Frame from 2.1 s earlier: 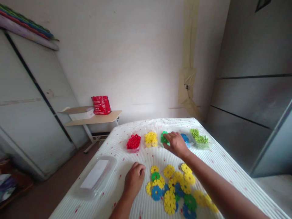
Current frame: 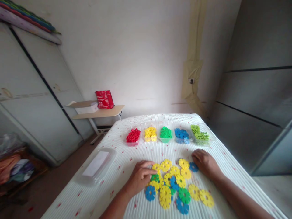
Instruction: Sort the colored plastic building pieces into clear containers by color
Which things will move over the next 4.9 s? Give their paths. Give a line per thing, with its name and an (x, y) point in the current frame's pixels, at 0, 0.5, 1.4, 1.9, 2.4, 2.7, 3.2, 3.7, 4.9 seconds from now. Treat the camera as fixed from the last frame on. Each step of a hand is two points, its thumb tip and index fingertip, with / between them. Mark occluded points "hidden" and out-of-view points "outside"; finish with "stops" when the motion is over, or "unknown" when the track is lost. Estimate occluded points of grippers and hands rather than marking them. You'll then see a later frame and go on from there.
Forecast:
small yellow flower disc: (156, 168) (156, 168) (161, 165) (156, 146) (150, 130) hidden hidden hidden hidden
blue flower disc: (193, 167) (193, 167) (193, 167) (193, 167) (193, 167) (193, 167) (193, 166) (181, 162) (183, 163)
small green flower disc: (155, 178) (154, 184) stops
left hand: (148, 176)/(157, 173) (147, 175)/(154, 173) (166, 172)/(164, 165) (155, 152)/(157, 145) (149, 133)/(151, 129) (141, 157)/(146, 155) (137, 162)/(141, 160) stops
right hand: (193, 156)/(194, 160) (193, 156)/(193, 159) (194, 156)/(193, 159) (193, 156)/(193, 159) (193, 156)/(193, 159) (194, 156)/(193, 159) (193, 171)/(188, 162) (189, 173)/(181, 169) (184, 166)/(179, 160)

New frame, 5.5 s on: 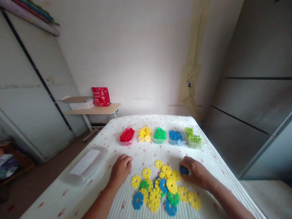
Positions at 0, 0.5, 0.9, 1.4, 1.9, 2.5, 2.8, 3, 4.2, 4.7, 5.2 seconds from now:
small green flower disc: (144, 185) (144, 185) (143, 186) hidden hidden (144, 175) stops
large green flower disc: (173, 198) (173, 198) (173, 192) (172, 186) stops
large blue flower disc: (138, 201) (138, 201) (139, 204) hidden hidden (140, 185) stops
small yellow flower disc: hidden hidden hidden (146, 162) (144, 160) (144, 160) (146, 160) (146, 160) (144, 129) hidden hidden
large yellow flower disc: (155, 196) (155, 196) (155, 196) (157, 186) stops
left hand: (129, 162)/(133, 161) (128, 163)/(133, 161) (145, 192)/(149, 179) (157, 200)/(160, 173) (157, 193)/(157, 169) (140, 165)/(142, 157) (147, 164)/(146, 158) (146, 163)/(145, 159) (145, 132)/(144, 124) (126, 161)/(130, 161) (126, 162)/(129, 162)
right hand: (187, 173)/(180, 169) (175, 143)/(172, 137) (171, 208)/(160, 185) (175, 183)/(171, 165) (185, 164)/(181, 158) (186, 163)/(183, 161) (185, 163)/(182, 162) (185, 163)/(182, 162) (184, 162)/(181, 161) (185, 163)/(181, 160) (177, 170)/(172, 163)

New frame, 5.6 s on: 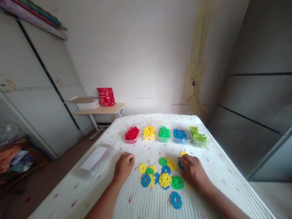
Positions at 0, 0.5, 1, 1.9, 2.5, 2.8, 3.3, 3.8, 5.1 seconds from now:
small green flower disc: (150, 172) (150, 172) (150, 172) (150, 172) (150, 172) (149, 173) (148, 175) (149, 167) (178, 129)
blue flower disc: (181, 165) (165, 175) (167, 169) (171, 148) hidden hidden hidden hidden hidden
large yellow flower disc: (165, 179) (165, 179) (165, 179) (165, 179) (165, 179) (154, 190) (153, 193) (153, 193) hidden
left hand: (131, 159)/(135, 159) (131, 159)/(135, 159) (132, 159)/(135, 159) (132, 159)/(135, 159) (147, 169)/(152, 167) (153, 184)/(158, 186) (142, 179)/(148, 175) (148, 173)/(151, 164) (180, 132)/(176, 123)
right hand: (182, 167)/(177, 160) (164, 180)/(162, 175) (169, 171)/(165, 165) (172, 151)/(168, 145) (193, 155)/(190, 153) (193, 156)/(189, 155) (192, 156)/(189, 155) (191, 156)/(189, 157) (191, 156)/(189, 158)

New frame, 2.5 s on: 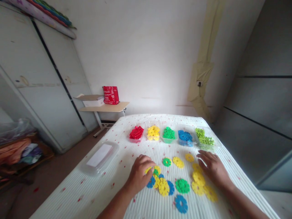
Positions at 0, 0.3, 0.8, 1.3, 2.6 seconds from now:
small green flower disc: (155, 172) (154, 173) (153, 175) (154, 167) (184, 131)
large yellow flower disc: (164, 188) (161, 192) (157, 194) (157, 194) hidden
left hand: (151, 169)/(156, 168) (158, 185)/(163, 188) (146, 179)/(152, 175) (152, 173)/(155, 165) (186, 133)/(181, 125)

